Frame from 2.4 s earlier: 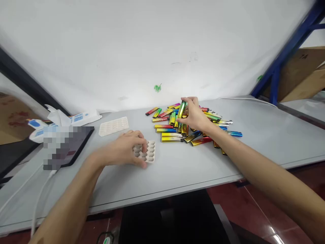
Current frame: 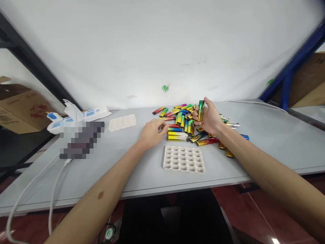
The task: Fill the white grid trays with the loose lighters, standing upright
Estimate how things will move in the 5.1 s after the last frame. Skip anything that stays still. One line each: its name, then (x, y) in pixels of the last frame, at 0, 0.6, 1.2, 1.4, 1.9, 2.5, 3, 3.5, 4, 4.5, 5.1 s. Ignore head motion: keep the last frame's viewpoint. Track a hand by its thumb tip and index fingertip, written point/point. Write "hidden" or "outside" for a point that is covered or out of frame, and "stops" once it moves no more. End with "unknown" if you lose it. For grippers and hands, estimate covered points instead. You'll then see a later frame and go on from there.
white grid tray: (184, 159) (184, 159) (184, 159) (184, 159) (184, 159) (184, 159) (184, 159) (182, 154) (181, 150) (177, 143) (178, 148)
green and gold lighter: (201, 111) (201, 112) (203, 111) (202, 112) (196, 115) (171, 138) (169, 138) (165, 138) stops
left hand: (167, 126)/(167, 130) (167, 126)/(167, 130) (167, 126)/(166, 131) (167, 127)/(167, 130) (170, 129)/(169, 132) (175, 175)/(170, 151) (177, 173)/(169, 147) (174, 171)/(164, 149) (176, 164)/(162, 146) (174, 154)/(160, 142) (173, 163)/(161, 144)
right hand: (206, 95)/(198, 109) (200, 99)/(200, 112) (203, 97)/(203, 112) (200, 100)/(202, 113) (194, 104)/(193, 117) (169, 136)/(172, 133) (167, 140)/(170, 132) (185, 134)/(184, 129) (202, 146)/(196, 132) (200, 140)/(196, 129) (188, 121)/(188, 117)

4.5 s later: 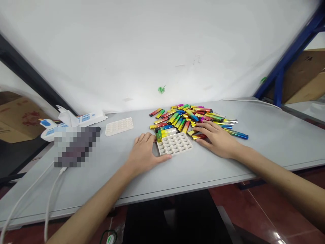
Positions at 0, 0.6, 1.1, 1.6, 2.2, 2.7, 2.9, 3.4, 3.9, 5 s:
white grid tray: (175, 144) (176, 150) (179, 152) stops
green and gold lighter: hidden hidden hidden (184, 118) (188, 115) (187, 113) (191, 112) (192, 118) stops
silver and gold lighter: (169, 134) (169, 134) (169, 134) (169, 134) (169, 134) (155, 137) (156, 138) (154, 135) (150, 132) (150, 127)
left hand: (172, 156)/(158, 144) (172, 165)/(159, 147) (173, 169)/(162, 149) (153, 120)/(158, 127) (149, 136)/(161, 139) (156, 137)/(158, 136) (158, 139)/(158, 138) (156, 135)/(157, 136) (152, 132)/(154, 130) (148, 131)/(151, 128)
right hand: (198, 140)/(193, 130) (185, 122)/(185, 118) (178, 134)/(179, 117) (182, 128)/(181, 107) (186, 117)/(183, 110) (186, 114)/(184, 111) (189, 110)/(184, 113) (190, 112)/(194, 127) (188, 112)/(193, 126) (190, 111)/(189, 126)

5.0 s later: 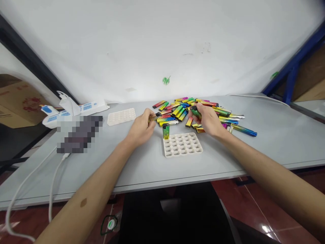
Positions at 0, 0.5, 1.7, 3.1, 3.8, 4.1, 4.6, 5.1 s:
green and gold lighter: (196, 113) (180, 124) (173, 130) stops
silver and gold lighter: (153, 117) (155, 119) (169, 116) (196, 116) (195, 115) (195, 115) (192, 117) (180, 130)
silver and gold lighter: (169, 123) (169, 123) hidden (151, 117) (153, 120) (153, 120) (152, 118) (156, 118)
left hand: (151, 122)/(154, 119) (157, 121)/(161, 118) (163, 123)/(167, 114) (156, 116)/(153, 115) (158, 120)/(157, 121) (158, 120)/(157, 119) (151, 124)/(154, 116) (156, 119)/(163, 113)
right hand: (196, 102)/(194, 119) (179, 123)/(183, 121) (178, 118)/(180, 113) (198, 96)/(190, 116) (192, 102)/(192, 119) (191, 103)/(192, 119) (191, 104)/(187, 120) (178, 126)/(183, 121)

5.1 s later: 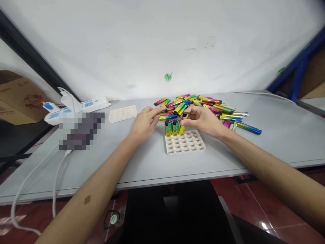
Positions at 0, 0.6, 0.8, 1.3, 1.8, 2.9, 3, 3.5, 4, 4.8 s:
silver and gold lighter: (158, 115) (163, 115) (166, 114) (193, 112) (199, 107) (198, 111) (198, 111) (197, 112) (190, 120) (189, 125)
blue and gold lighter: (169, 117) (169, 117) (169, 117) (169, 117) (161, 122) (160, 118) stops
left hand: (158, 116)/(165, 110) (161, 118)/(165, 113) (165, 119)/(168, 113) (162, 122)/(168, 114) (160, 123)/(160, 122) (160, 121)/(163, 116) (160, 121)/(163, 116) (161, 120)/(163, 116) (161, 120)/(162, 113) (161, 120)/(162, 111)
right hand: (181, 122)/(186, 118) (181, 121)/(185, 123) (184, 112)/(182, 114) (195, 97)/(197, 101) (195, 97)/(197, 98) (195, 100)/(197, 117) (196, 98)/(197, 116) (195, 99)/(195, 117) (188, 115)/(191, 116) (188, 128)/(192, 118)

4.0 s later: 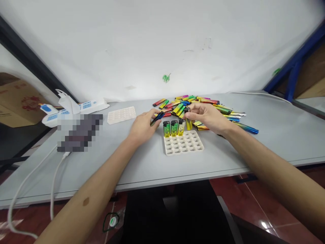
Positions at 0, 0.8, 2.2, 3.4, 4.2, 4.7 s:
blue and gold lighter: (156, 118) (157, 117) (186, 109) (202, 110) (198, 110) (194, 119)
red and gold lighter: (167, 115) (167, 115) (167, 115) (159, 121) (157, 118) (155, 118)
left hand: (160, 121)/(161, 114) (160, 121)/(161, 112) (160, 123)/(166, 117) (157, 125)/(160, 121) (156, 123)/(159, 118) (157, 120)/(159, 115)
right hand: (185, 116)/(189, 117) (187, 129)/(190, 118) (188, 104)/(190, 106) (200, 96)/(200, 111) (198, 97)/(194, 116) (190, 110)/(192, 114)

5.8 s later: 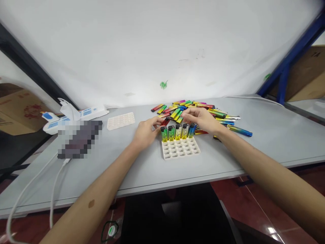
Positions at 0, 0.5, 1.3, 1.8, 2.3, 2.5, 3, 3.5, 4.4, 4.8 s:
red and gold lighter: (164, 123) (173, 116) (192, 109) (199, 112) (198, 113) (197, 114) (199, 113) (197, 111) (167, 137) (165, 138)
red and gold lighter: hidden hidden (153, 125) (154, 123) (153, 121) (151, 120) (152, 118) stops
left hand: (160, 127)/(164, 123) (163, 124)/(168, 116) (155, 124)/(152, 122) (153, 125)/(154, 123) (154, 123)/(155, 119) (154, 122)/(154, 118) (155, 120)/(155, 115) (155, 124)/(154, 116) (153, 126)/(154, 117) (155, 124)/(156, 113)
right hand: (182, 115)/(183, 119) (178, 114)/(179, 115) (192, 101)/(192, 108) (199, 97)/(197, 114) (195, 104)/(198, 116) (194, 106)/(198, 116) (196, 102)/(199, 115) (200, 94)/(192, 111) (166, 141)/(166, 132) (162, 130)/(168, 134)

